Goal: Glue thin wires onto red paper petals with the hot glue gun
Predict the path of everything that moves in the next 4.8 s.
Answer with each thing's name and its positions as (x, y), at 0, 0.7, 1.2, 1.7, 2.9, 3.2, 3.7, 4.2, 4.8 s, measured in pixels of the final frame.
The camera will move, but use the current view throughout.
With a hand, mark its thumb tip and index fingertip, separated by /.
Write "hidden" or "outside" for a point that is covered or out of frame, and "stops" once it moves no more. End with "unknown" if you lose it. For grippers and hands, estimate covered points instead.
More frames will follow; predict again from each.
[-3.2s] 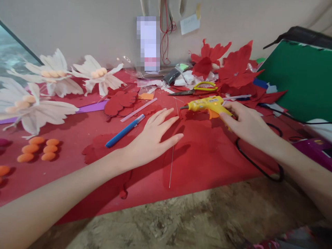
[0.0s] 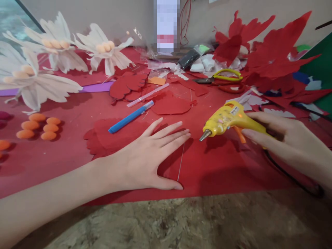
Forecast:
yellow hot glue gun: (231, 118) (230, 122) (230, 125) (225, 135) (231, 135) (233, 128) (238, 117) (243, 114) (229, 128)
left hand: (183, 193)/(193, 139) (183, 193)/(188, 142) (184, 193)/(188, 142) (186, 195)/(187, 142) (186, 187)/(189, 143) (188, 189)/(188, 137) (188, 188)/(187, 143) (188, 189)/(187, 143) (189, 195)/(186, 143)

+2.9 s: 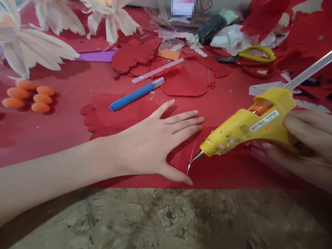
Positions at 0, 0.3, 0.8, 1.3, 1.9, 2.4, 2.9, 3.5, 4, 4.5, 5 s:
yellow hot glue gun: (257, 124) (263, 117) (270, 104) (280, 100) (257, 117) (266, 105) (261, 110) (256, 116) (264, 104) (260, 112) (255, 130)
left hand: (197, 178)/(202, 131) (200, 180)/(203, 124) (201, 179)/(200, 130) (201, 180)/(200, 130) (203, 188)/(199, 130) (203, 187)/(198, 130) unknown
right hand: (255, 142)/(269, 138) (268, 136)/(289, 141) (268, 122)/(276, 118) (255, 133)/(281, 112) (259, 137)/(268, 125) (264, 127)/(271, 114) unknown

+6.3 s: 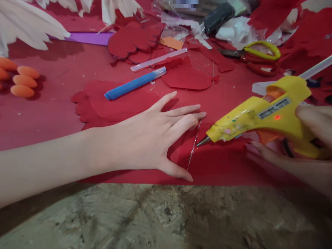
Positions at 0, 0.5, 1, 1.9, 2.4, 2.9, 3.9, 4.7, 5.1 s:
yellow hot glue gun: (266, 117) (266, 115) (273, 103) (258, 111) (283, 88) (282, 87) (279, 85) stops
scalloped red paper petal: (113, 103) (113, 103) (113, 103) (113, 103) (113, 103) (113, 103) (113, 103) (109, 68) hidden
left hand: (201, 179)/(205, 127) (201, 180)/(205, 126) (201, 178)/(203, 125) (199, 181)/(200, 129) (195, 180)/(191, 137) (207, 146)/(184, 118) (120, 100)/(141, 107) (113, 73)/(124, 77) unknown

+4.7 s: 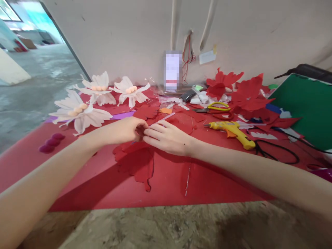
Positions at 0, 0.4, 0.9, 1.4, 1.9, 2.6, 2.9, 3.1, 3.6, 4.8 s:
scalloped red paper petal: (139, 136) (154, 127) (184, 150) (208, 188) (207, 178) (204, 179) (204, 180) (204, 180) (204, 181) (207, 183)
right hand: (150, 139)/(147, 140) (161, 118)/(160, 120) (185, 137)/(187, 136) (205, 174)/(205, 170) (198, 160)/(203, 163) stops

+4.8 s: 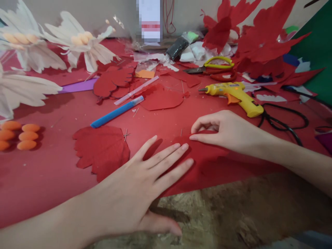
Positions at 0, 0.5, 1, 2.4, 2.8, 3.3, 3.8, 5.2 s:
scalloped red paper petal: (200, 165) (199, 160) (197, 161) (184, 150) (184, 147) (184, 154) (182, 159) (187, 153)
left hand: (184, 237)/(191, 163) (183, 243)/(191, 169) (181, 224)/(183, 187) (172, 148)/(148, 167) (172, 145)/(146, 165) (172, 145)/(162, 166) (172, 149)/(176, 162) (176, 151)/(156, 173)
right hand: (190, 137)/(195, 141) (201, 124)/(193, 130) (192, 158)/(179, 146) (174, 141)/(181, 142) (180, 125)/(186, 130) (174, 132)/(178, 136) (172, 140)/(177, 144) (177, 139)/(189, 142)

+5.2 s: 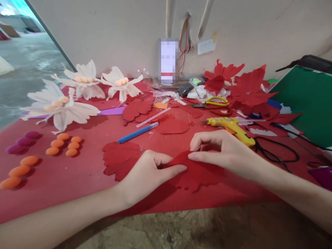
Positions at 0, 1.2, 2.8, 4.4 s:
scalloped red paper petal: (193, 172) (189, 163) stops
left hand: (185, 168)/(170, 184) (175, 166)/(155, 191) (178, 137)/(182, 127) (194, 121)/(187, 128)
right hand: (187, 158)/(196, 161) (186, 113)/(190, 112) (188, 108)/(190, 105) (193, 103)/(194, 98)

